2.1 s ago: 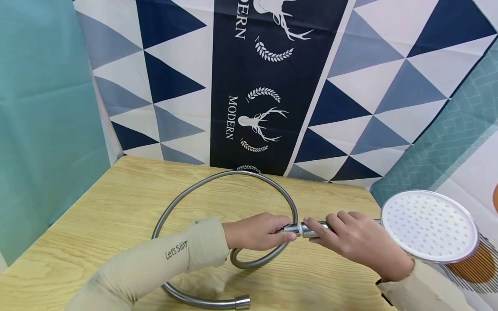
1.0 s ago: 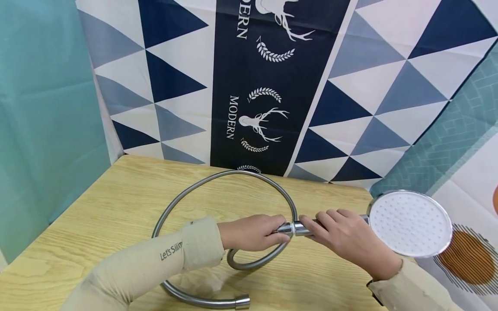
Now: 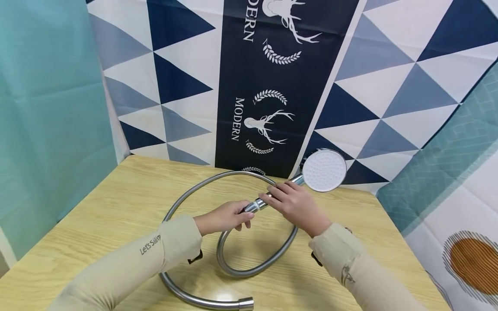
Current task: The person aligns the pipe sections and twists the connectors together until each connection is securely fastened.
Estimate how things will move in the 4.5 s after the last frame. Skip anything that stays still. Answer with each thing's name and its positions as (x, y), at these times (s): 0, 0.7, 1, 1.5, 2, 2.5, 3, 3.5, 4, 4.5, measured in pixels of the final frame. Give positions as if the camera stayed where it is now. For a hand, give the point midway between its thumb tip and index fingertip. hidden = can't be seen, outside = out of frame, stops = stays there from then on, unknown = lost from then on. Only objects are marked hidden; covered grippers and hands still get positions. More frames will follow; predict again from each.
chrome shower head with white face: (313, 175) (268, 179) (259, 187) (254, 192) (252, 194) (247, 191) (243, 188) stops
flexible metal shower hose: (296, 230) (290, 209) (293, 216) (294, 219) (296, 220) (297, 219) (303, 223) stops
left hand: (261, 216) (239, 219) (235, 224) (235, 227) (233, 231) (228, 234) (218, 231) (230, 219) (233, 237) (228, 263)
right hand: (275, 197) (250, 199) (245, 206) (242, 210) (240, 217) (233, 218) (256, 213) (319, 210) (348, 219) (356, 230)

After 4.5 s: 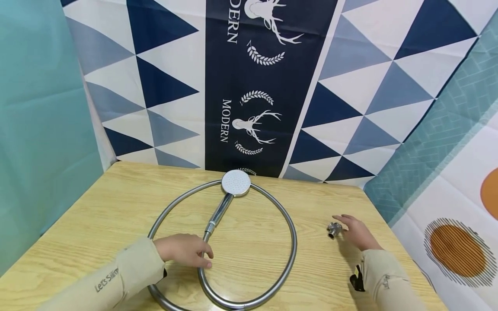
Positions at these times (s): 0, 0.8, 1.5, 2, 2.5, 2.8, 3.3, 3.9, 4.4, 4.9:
flexible metal shower hose: (291, 223) (291, 223) (293, 224) (292, 225) (295, 225) (296, 226) (299, 240) (287, 205) (287, 204) (290, 206)
small metal angle valve: (335, 230) (332, 231) (333, 234) (329, 233) (321, 225) (316, 217) (287, 218) (279, 224) (288, 224) (290, 227)
left hand: (220, 264) (221, 299) (220, 307) outside unknown
right hand: (346, 225) (340, 231) (338, 236) (333, 236) (322, 228) (315, 220) (290, 221) (280, 225) (287, 225) (290, 228)

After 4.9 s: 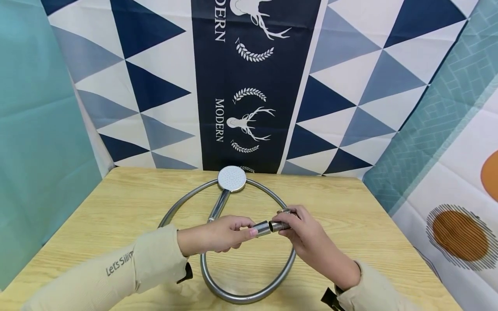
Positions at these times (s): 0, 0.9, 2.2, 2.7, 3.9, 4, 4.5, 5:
flexible metal shower hose: (282, 203) (287, 211) stops
small metal angle valve: (281, 225) (273, 237) (278, 246) (278, 245) (279, 246) (278, 246) (277, 244) (275, 242)
left hand: (265, 236) (256, 248) (257, 254) (262, 256) (257, 257) (257, 255) stops
right hand: (284, 225) (275, 239) (279, 245) (280, 250) (281, 257) (281, 256) (280, 254) (279, 253)

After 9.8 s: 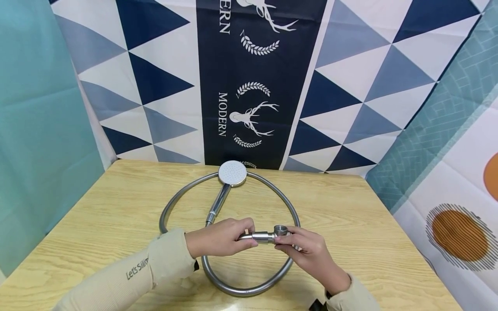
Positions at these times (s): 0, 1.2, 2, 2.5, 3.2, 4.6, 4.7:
small metal angle valve: (281, 233) (278, 234) (277, 234) (275, 234) (272, 235) stops
right hand: (284, 244) (282, 245) (281, 244) (279, 245) (276, 246) stops

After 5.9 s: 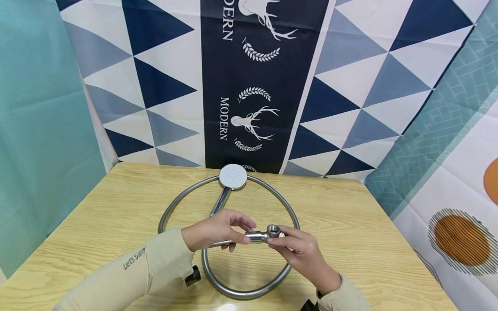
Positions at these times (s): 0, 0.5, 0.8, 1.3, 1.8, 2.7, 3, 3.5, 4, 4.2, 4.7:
small metal angle valve: (273, 233) (269, 237) (269, 235) (269, 233) (270, 236) (270, 238) (269, 237) (268, 238) (264, 237) stops
left hand: (261, 237) (260, 241) (259, 242) (259, 241) (260, 243) (260, 247) (258, 247) (258, 245) (253, 246) stops
right hand: (278, 244) (274, 248) (274, 247) (272, 243) (273, 244) (274, 246) (274, 246) (271, 248) stops

